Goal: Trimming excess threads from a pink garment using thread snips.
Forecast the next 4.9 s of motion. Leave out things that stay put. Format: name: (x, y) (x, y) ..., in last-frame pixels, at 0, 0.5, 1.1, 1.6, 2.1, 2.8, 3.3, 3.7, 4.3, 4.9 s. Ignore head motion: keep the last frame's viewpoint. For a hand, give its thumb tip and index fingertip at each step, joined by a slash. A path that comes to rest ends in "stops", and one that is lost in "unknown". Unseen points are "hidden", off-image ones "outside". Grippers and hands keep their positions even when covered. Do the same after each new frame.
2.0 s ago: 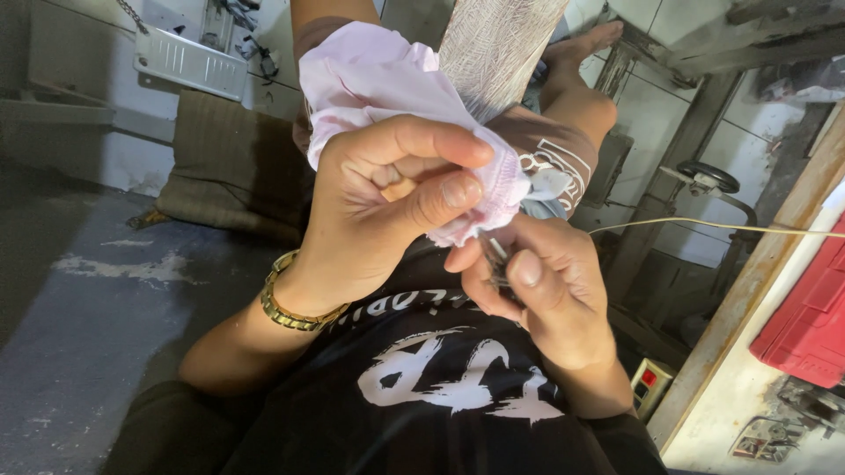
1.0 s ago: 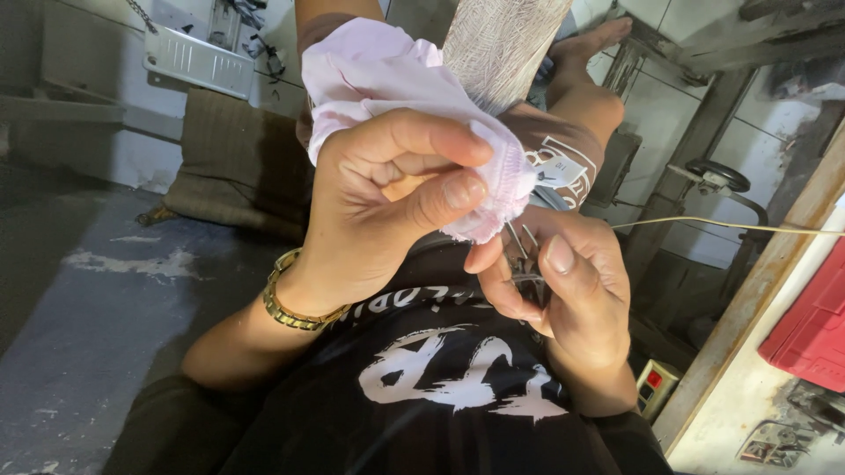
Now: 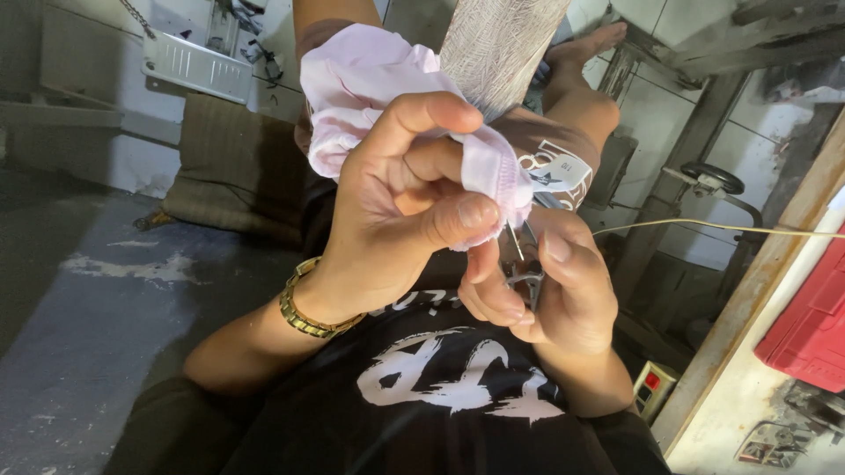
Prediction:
pink garment: (383, 82) (389, 80) (383, 78) (392, 79) (421, 102) (425, 101) (414, 85) (410, 83) (445, 117) (444, 98)
metal thread snips: (526, 267) (532, 268) (526, 267) (528, 271) (518, 279) (532, 297) (559, 275) (596, 244) (617, 251) (567, 282)
left hand: (489, 211)/(473, 129) (497, 224)/(472, 150) (482, 206)/(458, 145) (491, 227)/(457, 164) (484, 233)/(441, 189) (491, 254)/(462, 197) (477, 210)/(449, 173) (533, 236)/(540, 180) (542, 222)/(529, 234) (525, 207)/(518, 198)
right hand: (547, 238)/(477, 273) (554, 232)/(491, 275) (546, 238)/(469, 265) (545, 246)/(471, 271) (528, 253)/(508, 301) (539, 273)/(521, 315) (575, 307)/(522, 270) (541, 235)/(534, 232) (564, 252)/(546, 245) (600, 260)/(514, 305)

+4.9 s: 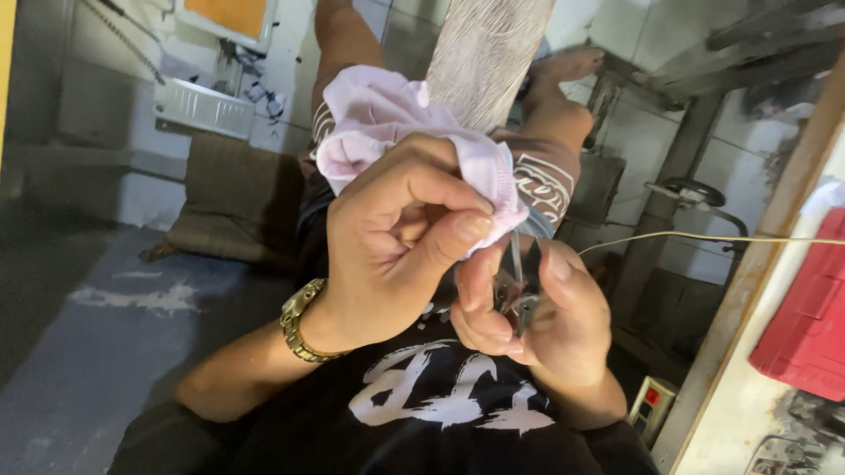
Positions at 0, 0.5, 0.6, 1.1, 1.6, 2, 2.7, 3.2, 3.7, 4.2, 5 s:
pink garment: (399, 121) (403, 134) (404, 133) (406, 142) (406, 140) (398, 134) (394, 126) (401, 130) (407, 133) (396, 112) (398, 113)
metal thread snips: (522, 282) (517, 287) (517, 282) (515, 287) (514, 270) (550, 249) (545, 274) (498, 275) (506, 265) (496, 273) (496, 265)
left hand: (478, 214)/(474, 207) (468, 234)/(483, 228) (472, 234)/(486, 225) (504, 263)/(502, 249) (482, 247)/(504, 238) (482, 244)/(482, 216) (456, 209)/(452, 196) (456, 223)/(451, 217) (469, 245)/(462, 238) (461, 230)/(444, 143) (474, 239)/(441, 142)
right hand: (547, 260)/(477, 308) (540, 270)/(481, 311) (535, 268)/(487, 309) (530, 283)/(511, 315) (527, 268)/(504, 310) (487, 231)/(496, 230) (572, 277)/(524, 263) (517, 238)/(459, 269) (531, 223)/(474, 270) (515, 245)/(454, 260) (528, 239)/(465, 266)

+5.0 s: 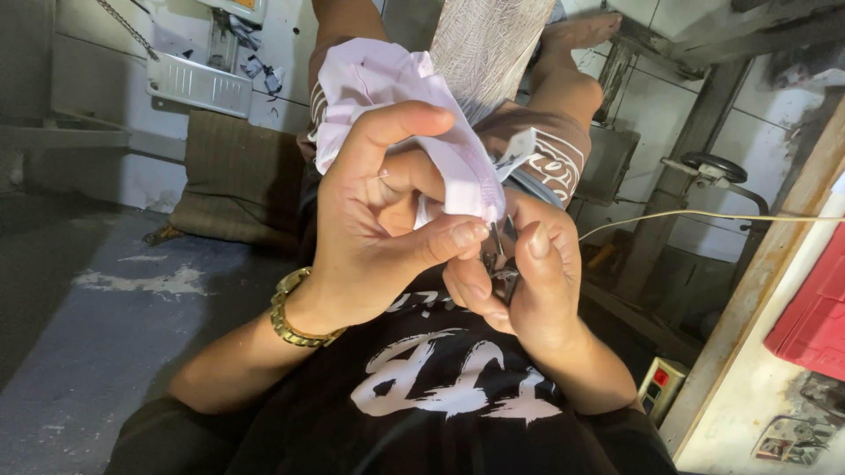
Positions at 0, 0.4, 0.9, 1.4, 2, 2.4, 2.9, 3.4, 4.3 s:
pink garment: (393, 90) (422, 124) (426, 128) (427, 135) (434, 129) (431, 141) (428, 116) (426, 117) (430, 133)
left hand: (479, 228)/(442, 122) (474, 216)/(436, 72) (469, 211)/(432, 76) (489, 219)/(451, 85) (495, 206)/(466, 67) (497, 224)/(454, 107) (485, 217)/(429, 33) (489, 213)/(425, 52) (487, 222)/(442, 73)
right hand: (537, 231)/(468, 257) (527, 226)/(464, 255) (524, 221)/(461, 245) (546, 218)/(480, 282) (532, 223)/(477, 246) (530, 229)/(489, 264) (527, 229)/(469, 259) (532, 227)/(470, 258) (528, 236)/(472, 265)

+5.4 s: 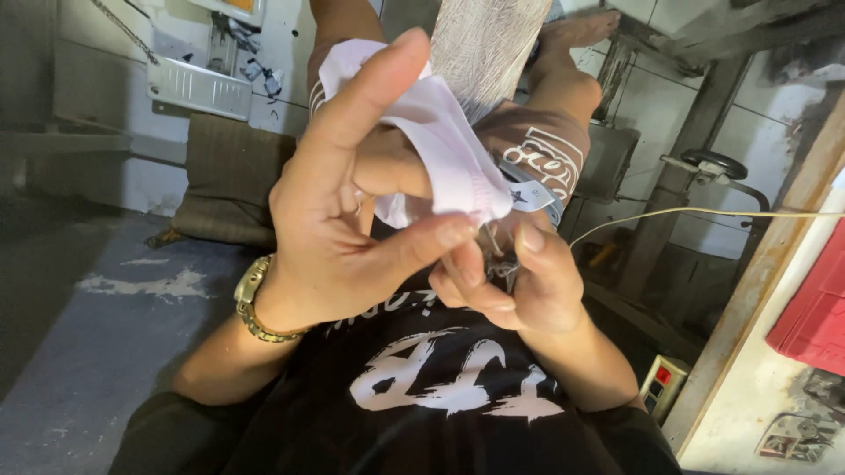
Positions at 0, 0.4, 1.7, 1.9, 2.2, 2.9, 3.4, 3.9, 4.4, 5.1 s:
pink garment: (425, 119) (432, 120) (398, 95) (422, 114) (415, 111) (421, 118) (419, 106) (423, 114) stops
left hand: (473, 218)/(405, 45) (478, 215)/(418, 65) (468, 201)/(432, 105) (483, 208)/(393, 55) (459, 197)/(360, 31) (475, 217)/(370, 58) (472, 201)/(393, 23) (472, 210)/(385, 67) (477, 221)/(374, 78) (477, 214)/(348, 45)
right hand: (524, 236)/(470, 277) (534, 233)/(474, 278) (515, 216)/(454, 250) (521, 224)/(463, 262) (518, 220)/(447, 252) (528, 223)/(457, 266) (515, 226)/(464, 264) (510, 231)/(481, 270) (518, 245)/(485, 278) (526, 221)/(480, 270)

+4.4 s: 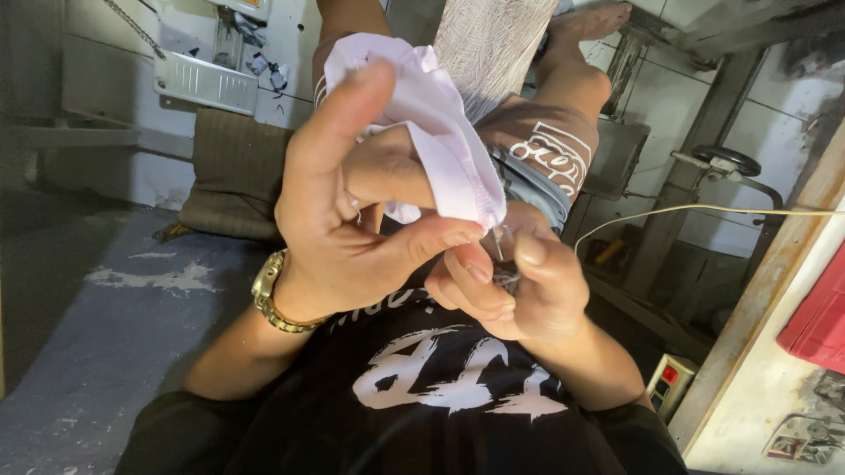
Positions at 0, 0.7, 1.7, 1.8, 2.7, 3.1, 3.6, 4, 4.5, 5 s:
pink garment: (422, 112) (419, 112) (417, 109) (418, 112) (427, 109) (429, 111) (425, 111) (430, 120) (438, 196) (485, 186)
metal thread snips: (503, 261) (509, 257) (498, 258) (499, 256) (501, 246) (504, 247) (496, 243) (527, 248) (646, 237) (705, 244)
left hand: (478, 222)/(370, 77) (477, 214)/(344, 44) (461, 196)/(382, 43) (469, 195)/(369, 40) (476, 206)/(390, 39) (487, 216)/(412, 37) (478, 213)/(401, 37) (463, 200)/(372, 11) (372, 204)/(473, 154) (479, 186)/(534, 180)
right hand: (519, 246)/(485, 280) (526, 222)/(480, 272) (522, 210)/(461, 271) (531, 211)/(468, 273) (518, 211)/(468, 255) (526, 220)/(477, 258) (510, 223)/(487, 267) (525, 276)/(482, 259) (549, 226)/(554, 215) (587, 225)/(586, 197)

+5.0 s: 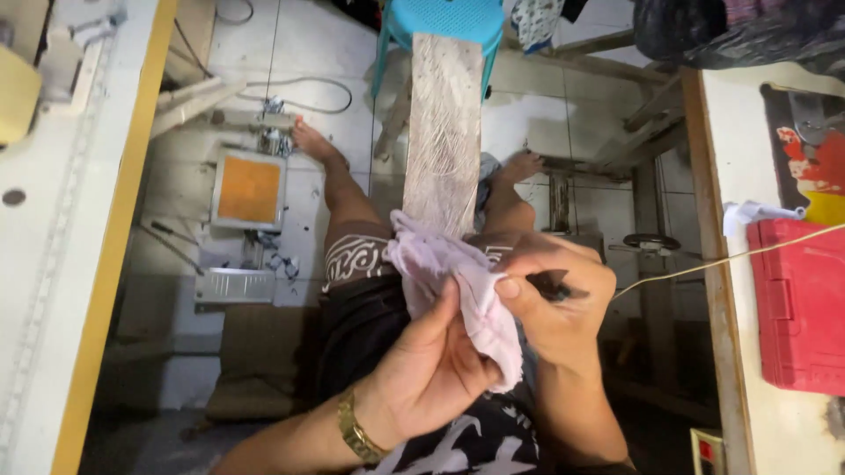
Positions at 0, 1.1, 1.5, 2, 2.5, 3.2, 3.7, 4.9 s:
pink garment: (456, 280) (432, 264) (423, 266) (423, 263) (433, 266) (423, 271) (421, 273) (414, 279)
metal thread snips: (554, 285) (504, 338) (489, 342) (487, 338) (484, 347) (477, 348) stops
left hand: (455, 286)/(487, 279) (482, 326)/(490, 319) (473, 330)/(489, 291) (472, 326)/(464, 312) (468, 324)/(466, 341) (466, 340)/(453, 326) (469, 355)/(451, 320) (446, 348)/(445, 329)
right hand: (499, 283)/(501, 274) (519, 327)/(486, 353) (501, 330)/(464, 354) (496, 315)/(467, 346) (490, 311)/(459, 356) (487, 347)/(458, 361) (485, 358)/(472, 376) (486, 351)/(472, 381)

